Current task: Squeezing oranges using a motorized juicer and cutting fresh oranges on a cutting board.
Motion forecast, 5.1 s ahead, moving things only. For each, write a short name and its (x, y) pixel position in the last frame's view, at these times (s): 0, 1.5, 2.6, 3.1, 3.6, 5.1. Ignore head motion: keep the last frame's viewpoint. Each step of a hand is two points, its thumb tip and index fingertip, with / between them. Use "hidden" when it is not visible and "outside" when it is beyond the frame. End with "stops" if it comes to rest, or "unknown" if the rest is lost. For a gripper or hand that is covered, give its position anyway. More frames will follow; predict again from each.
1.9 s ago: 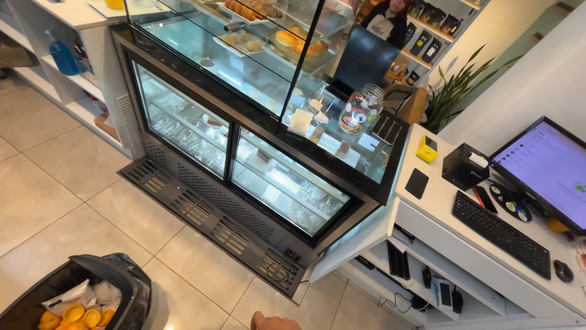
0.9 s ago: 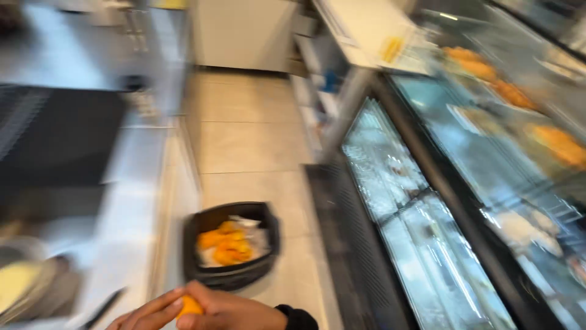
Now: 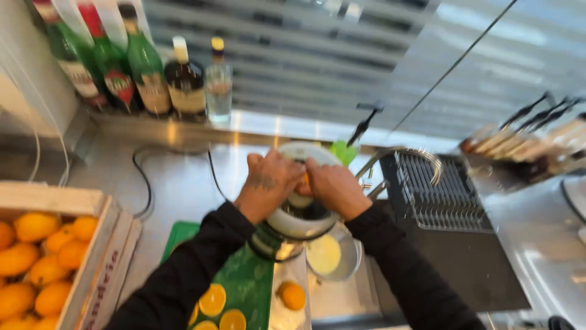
orange half: (305, 182) (281, 291) (290, 297) (290, 297) (290, 297) hidden
orange half: (233, 321) hidden (301, 185) (298, 180) hidden (287, 297)
orange half: hidden (198, 263) hidden hidden hidden (290, 251)
left hand: (291, 181)/(293, 175) outside/(228, 312) (292, 187)/(296, 182) (292, 181)/(290, 182) (292, 173)/(291, 174) (299, 278)/(278, 230)
right hand: (292, 185)/(310, 167) (274, 303)/(296, 291) (290, 192)/(314, 171) (288, 190)/(310, 173) (289, 179)/(309, 170) (295, 252)/(295, 231)

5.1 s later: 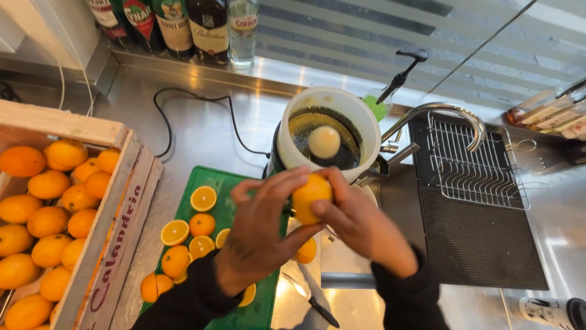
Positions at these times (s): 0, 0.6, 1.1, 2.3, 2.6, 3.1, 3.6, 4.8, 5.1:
orange half: (305, 249) (305, 249) (305, 249) (314, 246) (309, 236) outside outside hidden hidden
orange half: (311, 198) (319, 129) (318, 128) (493, 323) outside hidden hidden hidden hidden
orange half: (247, 294) (247, 294) (247, 294) (247, 294) (247, 294) (247, 294) (247, 294) (331, 138) (333, 132)
left hand: (317, 226)/(299, 176) (310, 134)/(317, 122) (311, 133)/(312, 129) (320, 266)/(318, 228) (308, 250)/(320, 227) outside/(420, 323) outside/(315, 284) (324, 138)/(335, 114) (327, 130)/(326, 128)
right hand: (315, 200)/(315, 181) (307, 144)/(330, 124) (303, 146)/(330, 126) (460, 317)/(492, 320) outside outside outside (318, 146)/(347, 120) (318, 140)/(341, 121)

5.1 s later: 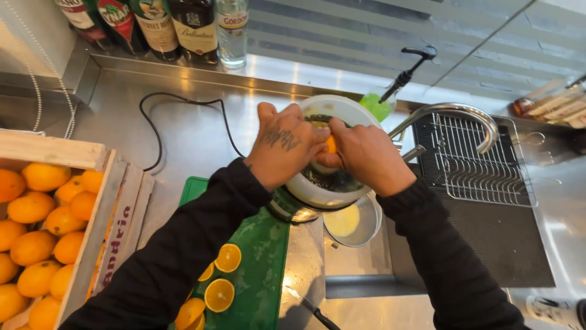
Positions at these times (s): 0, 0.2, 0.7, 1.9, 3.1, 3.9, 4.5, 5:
orange half: (330, 144) (331, 146) (324, 147) (261, 260) (261, 260) hidden hidden hidden
orange half: (228, 258) (228, 258) (228, 258) (318, 201) (321, 146) (255, 253) (261, 256) (261, 256)
orange half: (201, 209) (201, 209) (201, 209) (201, 209) hidden (203, 202) (334, 166) (326, 139)
left hand: (323, 146)/(321, 143) (326, 144)/(326, 138) (318, 145)/(316, 144) (310, 242)/(306, 198) (317, 141)/(308, 144) (213, 217)/(194, 190) (331, 210)/(323, 151) (318, 151)/(324, 131)
right hand: (314, 156)/(338, 134) (314, 156)/(339, 136) (310, 154)/(338, 140) (300, 225)/(325, 183) (304, 161)/(337, 135) (247, 261)/(266, 239) (309, 194)/(336, 151) (309, 160)/(336, 135)

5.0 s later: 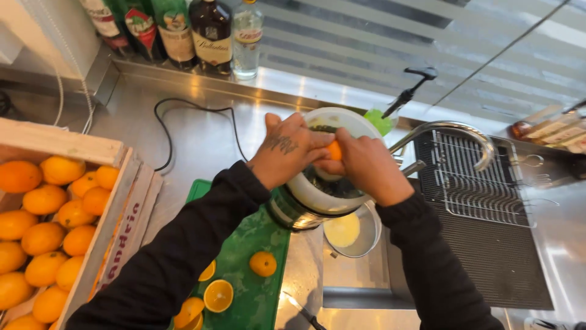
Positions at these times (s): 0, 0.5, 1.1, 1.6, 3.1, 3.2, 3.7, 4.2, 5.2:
orange half: (333, 150) (332, 151) (327, 178) (256, 261) (264, 263) (264, 263) (264, 263) hidden hidden
orange half: hidden hidden hidden (210, 226) (329, 153) (336, 153) (342, 173) (262, 255) (262, 269)
orange half: (207, 270) (207, 270) (207, 270) (207, 270) (207, 270) (207, 270) (211, 264) (215, 257) (330, 160)
left hand: (326, 160)/(332, 142) (326, 150)/(322, 150) (257, 182)/(248, 153) (211, 242)/(202, 227) (324, 147)/(314, 149) (325, 147)/(317, 143) (265, 194)/(258, 164) (215, 265)/(214, 246) (329, 157)/(332, 148)
right hand: (317, 168)/(342, 147) (315, 164)/(346, 148) (305, 194)/(340, 179) (247, 269)/(269, 246) (315, 157)/(339, 142) (316, 156)/(341, 142) (316, 195)/(350, 181) (245, 271)/(269, 249) (310, 170)/(344, 147)

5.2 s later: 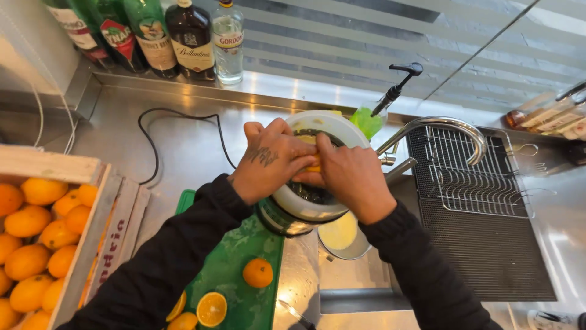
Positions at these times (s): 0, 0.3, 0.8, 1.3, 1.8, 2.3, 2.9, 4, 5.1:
orange half: (313, 166) (312, 157) (306, 173) (299, 191) (252, 272) (255, 277) (255, 277) hidden hidden
orange half: (211, 309) (211, 309) (211, 309) (211, 309) (220, 300) (314, 174) (313, 160) (248, 269) (255, 274)
orange half: (146, 280) (146, 280) (146, 280) (146, 280) (146, 280) (146, 280) hidden (160, 263) (304, 161)
left hand: (311, 163)/(315, 154) (304, 161)/(304, 158) (307, 155)/(299, 157) (245, 235)/(223, 197) (217, 313)/(217, 290) (292, 201)/(306, 163) (304, 160)/(306, 147) (183, 269)/(148, 246) (301, 161)/(308, 145)
right hand: (294, 177)/(326, 152) (293, 164)/(319, 148) (292, 165)/(321, 150) (280, 207)/(319, 191) (238, 283)/(265, 257) (302, 187)/(323, 151) (298, 169)/(322, 147) (241, 282)/(263, 259) (298, 171)/(321, 139)

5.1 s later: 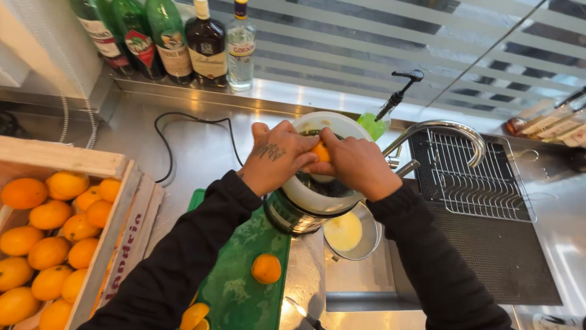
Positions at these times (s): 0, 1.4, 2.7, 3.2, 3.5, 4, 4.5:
orange half: (320, 153) (324, 152) (259, 259) (259, 261) stops
orange half: hidden hidden (191, 274) (185, 262) (224, 247) (339, 171) (319, 144)
orange half: (188, 291) (188, 291) (206, 269) (219, 256) stops
left hand: (315, 157)/(322, 143) (316, 153)/(318, 150) (200, 291)/(193, 260) (192, 280)/(192, 256) (227, 268)/(216, 225) (323, 199)/(324, 145) (313, 151)/(318, 141)
right hand: (311, 168)/(333, 139) (318, 155)/(337, 142) (239, 273)/(258, 247) (245, 274)/(259, 252) (265, 252)/(246, 267) (325, 183)/(342, 153) (307, 161)/(334, 140)

